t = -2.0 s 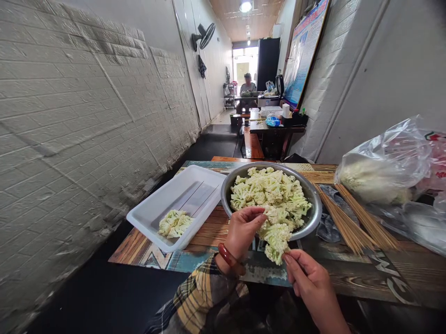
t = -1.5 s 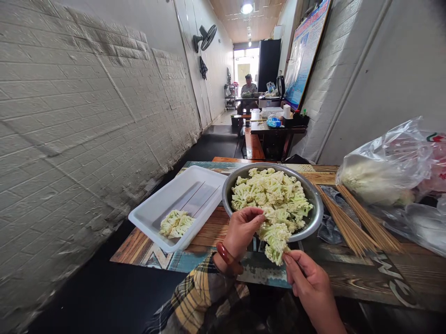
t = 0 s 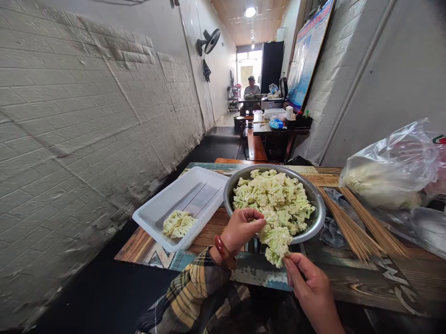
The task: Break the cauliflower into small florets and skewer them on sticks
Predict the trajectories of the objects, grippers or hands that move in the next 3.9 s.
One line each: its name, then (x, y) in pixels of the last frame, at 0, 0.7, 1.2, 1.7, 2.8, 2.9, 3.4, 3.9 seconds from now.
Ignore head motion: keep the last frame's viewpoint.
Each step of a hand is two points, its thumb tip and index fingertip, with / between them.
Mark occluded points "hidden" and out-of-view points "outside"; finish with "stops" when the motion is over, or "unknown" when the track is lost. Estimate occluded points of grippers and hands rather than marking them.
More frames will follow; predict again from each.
left hand: (268, 222)/(267, 224) (269, 222)/(269, 230) (268, 225)/(268, 232) (270, 221)/(267, 224) (274, 226)/(269, 228) (274, 227)/(269, 229) (276, 229)/(270, 232) (270, 222)/(270, 224)
right hand: (285, 260)/(285, 273) (286, 260)/(285, 271) (285, 259)/(284, 271) (283, 255)/(283, 263) (286, 260)/(282, 255) (287, 260)/(282, 255) (287, 262)/(282, 262) (285, 257)/(279, 254)

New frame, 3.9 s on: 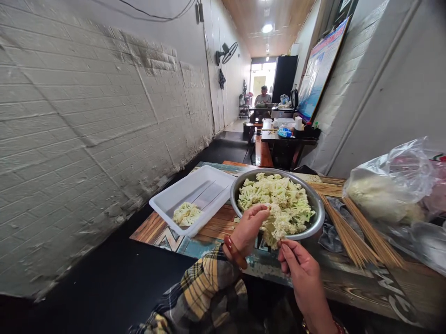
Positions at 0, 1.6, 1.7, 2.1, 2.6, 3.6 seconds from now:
skewer loaded with cauliflower florets: (276, 227) (274, 212) (262, 206) (206, 189) (178, 206) (173, 210)
left hand: (271, 213)/(271, 216) (219, 235)/(224, 234) (220, 244)/(223, 242) (213, 243)/(216, 243) stops
right hand: (282, 246)/(277, 246) (283, 217)/(283, 216) (270, 211)/(272, 209) (211, 186)/(214, 189) (185, 195)/(187, 199) (177, 200)/(168, 205)

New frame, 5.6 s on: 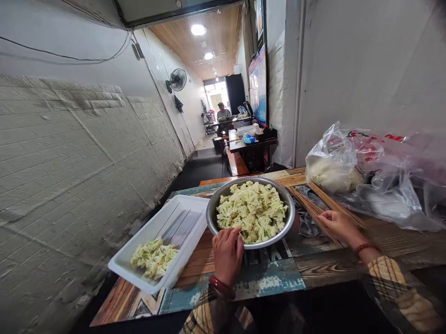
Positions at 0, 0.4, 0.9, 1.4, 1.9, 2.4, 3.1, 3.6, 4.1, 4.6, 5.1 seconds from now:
thin bamboo skewer: (323, 221) (335, 258) (323, 270) (281, 290) (270, 275) (277, 277) (280, 275) (286, 266) (273, 226) (273, 224) (276, 230)
cauliflower floret with pale green stem: hidden hidden hidden hidden hidden hidden hidden (239, 229) (247, 212) (251, 209) (249, 213)
left hand: (239, 237)/(243, 231) (240, 238)/(244, 229) (273, 291)/(275, 294) (274, 297)/(273, 306) (237, 270)/(239, 274) (231, 256)/(232, 251) (236, 238)/(245, 232) (237, 231)/(239, 227) (241, 208)/(240, 212) (248, 219)/(248, 209) (247, 216)/(246, 202)
right hand: (317, 219)/(322, 226) (328, 248)/(325, 248) (301, 276)/(300, 273) (293, 300)/(282, 293) (283, 279)/(278, 279) (282, 281)/(277, 281) (282, 279)/(279, 284) (287, 273)/(284, 282) (261, 214)/(258, 217) (262, 211)/(257, 214) (260, 208)/(257, 211)

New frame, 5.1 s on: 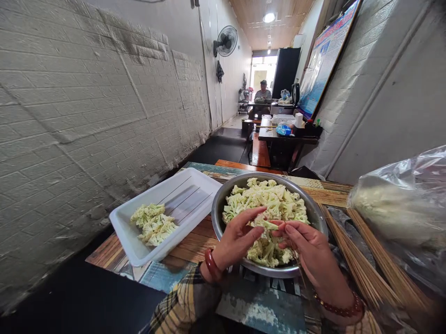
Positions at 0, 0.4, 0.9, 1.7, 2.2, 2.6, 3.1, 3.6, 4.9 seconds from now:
thin bamboo skewer: (300, 266) (294, 278) (276, 259) (273, 250) (271, 246) (271, 247) (273, 248) (278, 253) (283, 259)
cauliflower floret with pale green stem: (266, 225) (258, 223) (255, 221) (254, 221) (254, 221) (254, 222) (256, 224) (260, 227) (266, 234)
left hand: (264, 229)/(266, 209) (253, 215)/(260, 209) (256, 231)/(257, 209) (252, 219)/(253, 216) (256, 222)/(256, 219) (256, 225)/(257, 222) (258, 227)/(259, 225) (262, 242)/(261, 212) (268, 244)/(266, 237)
right hand: (285, 226)/(278, 225) (285, 244)/(279, 241) (272, 241)/(263, 233) (270, 248)/(258, 229) (268, 246)/(258, 228) (267, 246)/(258, 230) (269, 244)/(260, 236) (270, 246)/(262, 242) (275, 244)/(270, 253)

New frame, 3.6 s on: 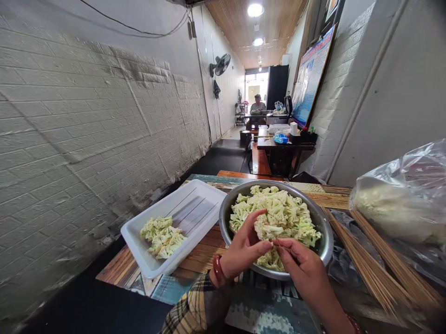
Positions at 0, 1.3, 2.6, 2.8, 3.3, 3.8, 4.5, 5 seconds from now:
thin bamboo skewer: (287, 253) (293, 259) (334, 281) (323, 273) (327, 275) (322, 271) (314, 271) (313, 274)
cauliflower floret with pale green stem: (268, 229) (274, 236) (301, 223) (286, 218) (289, 221) (290, 223) (279, 236) (279, 242)
small cauliflower piece: hidden hidden hidden hidden (254, 224) (260, 214) (259, 218) hidden
left hand: (272, 242)/(268, 215) (277, 245)/(274, 238) (257, 212)/(256, 207) (256, 210)/(256, 208) (254, 233)/(254, 232) (263, 216)/(261, 206) (266, 215)/(263, 211) (263, 235)/(275, 223)
right hand: (279, 246)/(271, 244) (283, 245)/(279, 254) (310, 226)/(305, 227) (299, 225)/(294, 227) (301, 227)/(297, 235) (301, 231)/(294, 233) (291, 242)/(289, 252) (291, 247)/(292, 263)

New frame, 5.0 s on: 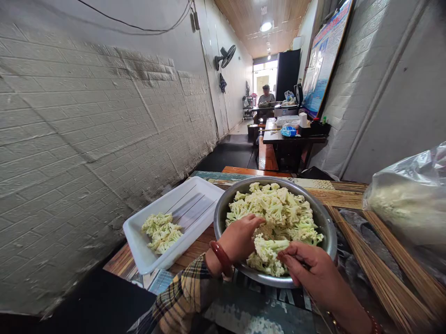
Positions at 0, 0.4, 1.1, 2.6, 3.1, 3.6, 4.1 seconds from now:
thin bamboo skewer: (305, 287) (305, 288) (300, 281) (292, 277) (294, 278) stops
small cauliflower floret: hidden (282, 206) (260, 221) (258, 221) (262, 224) stops
left hand: (256, 238)/(270, 225) (276, 211)/(288, 211) (257, 216)/(252, 214) (253, 220)/(249, 220) (260, 224)/(257, 225) (258, 223)/(259, 223) (258, 225)/(261, 230)
right hand: (282, 254)/(283, 271) (283, 253)/(286, 271) (283, 251)/(281, 264) (275, 250)/(275, 261) (276, 251)/(278, 262) (278, 250)/(279, 259) (276, 251)/(279, 265)

